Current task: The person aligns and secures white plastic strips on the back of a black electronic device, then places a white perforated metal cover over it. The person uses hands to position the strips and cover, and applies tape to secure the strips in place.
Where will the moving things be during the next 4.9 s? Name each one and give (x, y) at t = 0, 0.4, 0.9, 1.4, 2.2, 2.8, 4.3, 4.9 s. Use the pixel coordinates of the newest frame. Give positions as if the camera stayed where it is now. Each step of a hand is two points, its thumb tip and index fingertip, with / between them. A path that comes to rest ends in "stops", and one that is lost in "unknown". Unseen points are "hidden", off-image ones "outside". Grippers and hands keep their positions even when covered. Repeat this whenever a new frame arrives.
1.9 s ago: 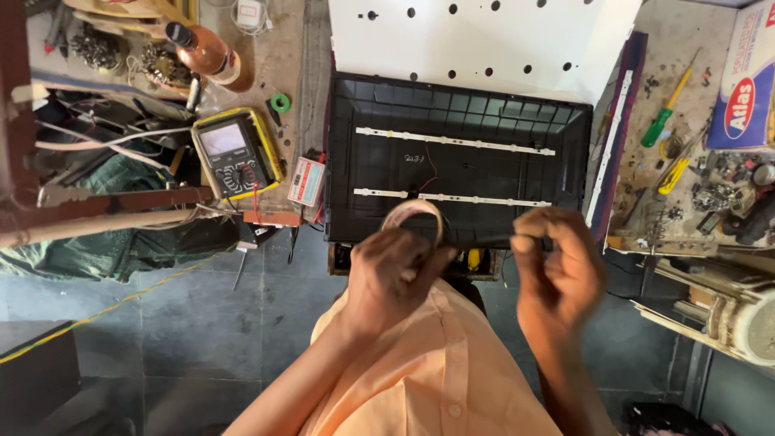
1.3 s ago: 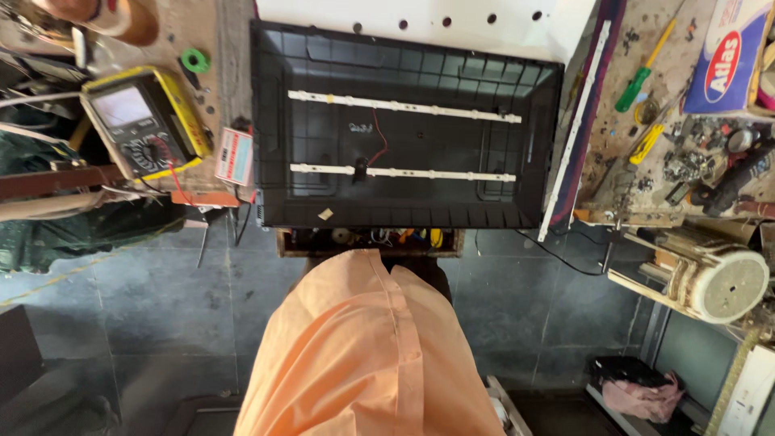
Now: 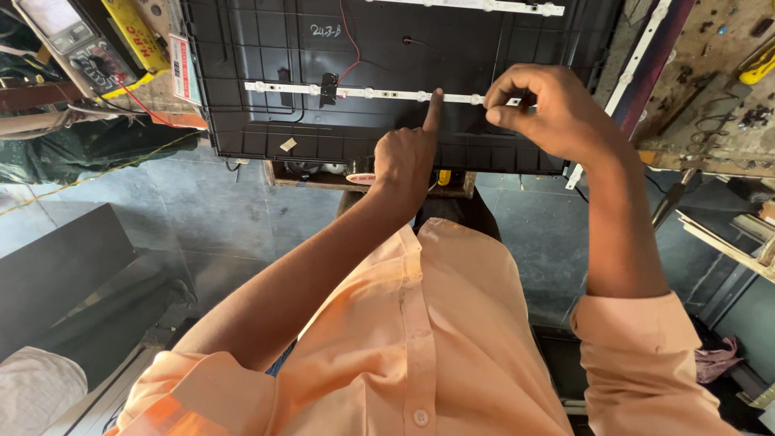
roll of black tape: (362, 179) (364, 179) (366, 179) (366, 178) (364, 176) (364, 170) (321, 230) (329, 204)
left hand: (411, 163)/(430, 90) (411, 164)/(431, 92) (412, 163)/(431, 93) (409, 164)/(431, 94) (412, 161)/(429, 91) (415, 154)/(431, 88) (322, 167)/(331, 190) (317, 153)/(321, 186)
right hand: (489, 115)/(494, 107) (469, 109)/(476, 101) (464, 95)/(471, 89) (457, 98)/(468, 89) (453, 81)/(490, 67) (444, 107)/(488, 58) (338, 145)/(327, 100) (291, 91)/(293, 78)

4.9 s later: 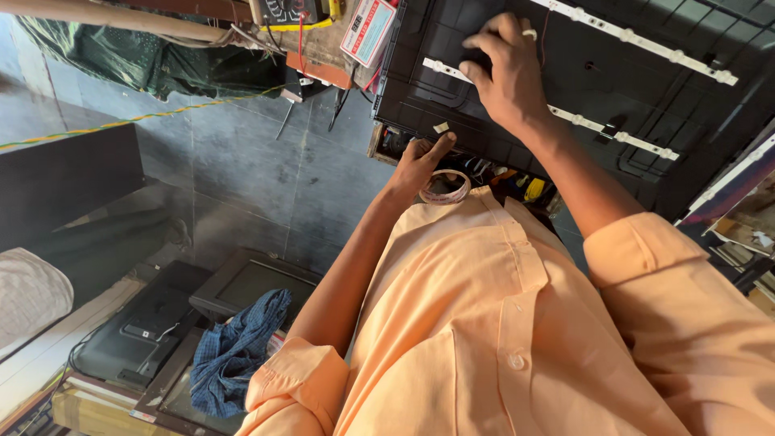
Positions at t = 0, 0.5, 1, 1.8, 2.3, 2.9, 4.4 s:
roll of black tape: (444, 187) (445, 185) (443, 184) (437, 184) (368, 105) (369, 91) (624, 175)
left hand: (453, 135)/(440, 167) (452, 136)/(431, 167) (449, 136)/(430, 168) (451, 139)/(445, 162) (426, 75)/(434, 64) (425, 71)/(431, 60) (594, 218)/(605, 134)
right hand: (464, 69)/(473, 58) (463, 59)/(465, 58) (462, 57)/(472, 54) (464, 64)/(464, 66) (478, 59)/(456, 55) (476, 65)/(462, 64) (656, 204)/(692, 170)

